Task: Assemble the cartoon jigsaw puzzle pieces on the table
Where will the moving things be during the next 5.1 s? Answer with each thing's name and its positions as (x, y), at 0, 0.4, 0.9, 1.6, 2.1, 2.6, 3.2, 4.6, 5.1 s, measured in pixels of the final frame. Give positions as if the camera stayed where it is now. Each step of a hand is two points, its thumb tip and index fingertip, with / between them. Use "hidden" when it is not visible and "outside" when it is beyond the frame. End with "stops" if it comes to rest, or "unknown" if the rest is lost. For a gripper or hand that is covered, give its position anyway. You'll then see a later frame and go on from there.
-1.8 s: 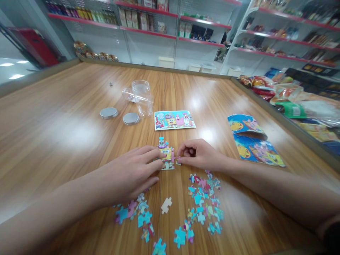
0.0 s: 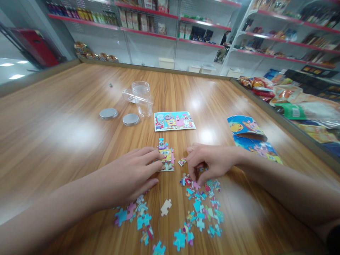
pink puzzle piece: (195, 186) (195, 174) (198, 170) (187, 166) (178, 164) (176, 164) (177, 160) (176, 160) (184, 153)
left hand: (157, 178)/(158, 177) (157, 178)/(160, 175) (157, 179)/(161, 175) (158, 178)/(161, 174) (157, 179)/(159, 176) (158, 179)/(160, 175) (157, 179)/(159, 176) (160, 180)/(167, 171) (161, 180)/(174, 164)
right hand: (201, 191)/(196, 185) (198, 180)/(195, 177) (200, 175)/(200, 172) (184, 164)/(181, 166) (183, 166)/(177, 162) (179, 168)/(180, 163) (179, 162)/(180, 158) (178, 161)/(180, 158) (186, 157)/(192, 157)

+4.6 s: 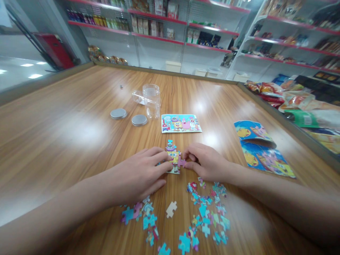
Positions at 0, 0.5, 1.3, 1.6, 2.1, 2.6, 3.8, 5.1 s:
pink puzzle piece: (182, 162) (190, 156) stops
small multicolored puzzle piece: (201, 182) (201, 182) (193, 175) (190, 173) (188, 170) stops
left hand: (165, 181)/(173, 173) (167, 181)/(180, 166) (167, 181)/(178, 166) stops
right hand: (184, 164)/(185, 161) (192, 160)/(197, 160) (196, 178)/(195, 171) (193, 178)/(194, 172) (199, 186)/(207, 179) (208, 221)/(213, 212) (213, 213)/(213, 213) (194, 209)/(191, 206)

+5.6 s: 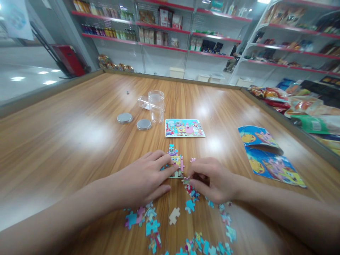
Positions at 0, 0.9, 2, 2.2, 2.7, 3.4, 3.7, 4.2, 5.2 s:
pale green and pink edge puzzle piece: (186, 181) (185, 174) stops
right hand: (192, 183)/(193, 184) (188, 177)/(183, 172) (190, 176)/(186, 174) (190, 176)/(186, 175) (190, 177)/(187, 176) (190, 177)/(188, 177) (191, 176)/(185, 173) stops

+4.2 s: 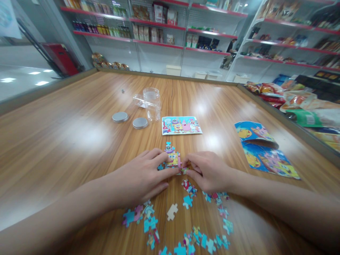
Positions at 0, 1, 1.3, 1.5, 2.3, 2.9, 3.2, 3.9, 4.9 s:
blue and red puzzle piece with cream back: (172, 211) (172, 211) (172, 211) (172, 211) (179, 217) (173, 195) stops
left hand: (167, 183)/(180, 172) (167, 183)/(181, 172) (167, 182)/(183, 170) (167, 182)/(182, 171) (158, 156)/(166, 149) (155, 159)/(164, 151) (157, 159)/(163, 151) stops
right hand: (189, 172)/(184, 167) (187, 173)/(184, 168) (190, 171)/(184, 172) (191, 168)/(186, 168) (185, 230)/(177, 215) (185, 213)/(187, 207) (187, 183)/(190, 186) (191, 152)/(195, 160) (184, 166)/(190, 169)

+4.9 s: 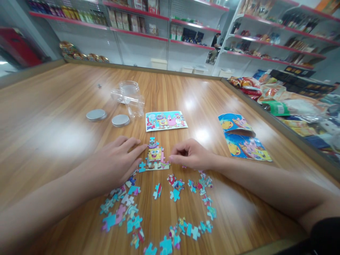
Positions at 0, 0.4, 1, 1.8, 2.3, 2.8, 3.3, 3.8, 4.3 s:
left hand: (141, 160)/(149, 150) (141, 159)/(148, 149) (141, 159)/(148, 150) (142, 158)/(148, 148) (146, 160)/(149, 148) (136, 161)/(141, 154) (137, 174)/(130, 175) (135, 175)/(113, 179) (131, 184)/(110, 191)
right hand: (169, 161)/(175, 164) (184, 183)/(175, 180) (179, 184)/(177, 180) (175, 185)/(176, 179) stops

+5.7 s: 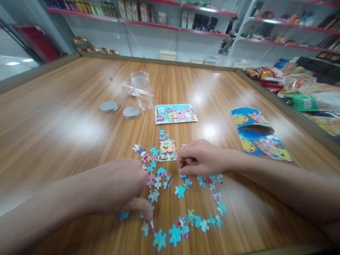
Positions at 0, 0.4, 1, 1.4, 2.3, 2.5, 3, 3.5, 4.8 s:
left hand: (153, 215)/(128, 203) (163, 187)/(161, 183) (163, 183)/(161, 181) (163, 182)/(161, 181) (163, 181)/(161, 181) (163, 181)/(161, 181) (166, 184)/(156, 190) (170, 223)/(162, 228) (171, 203)/(169, 204)
right hand: (181, 175)/(183, 170) (181, 178)/(183, 170) (187, 134)/(189, 142) (185, 140)/(189, 144) (185, 201)/(181, 192) (184, 197)/(175, 190) (183, 190)/(177, 184) (183, 186)/(176, 183) (183, 175)/(177, 176)

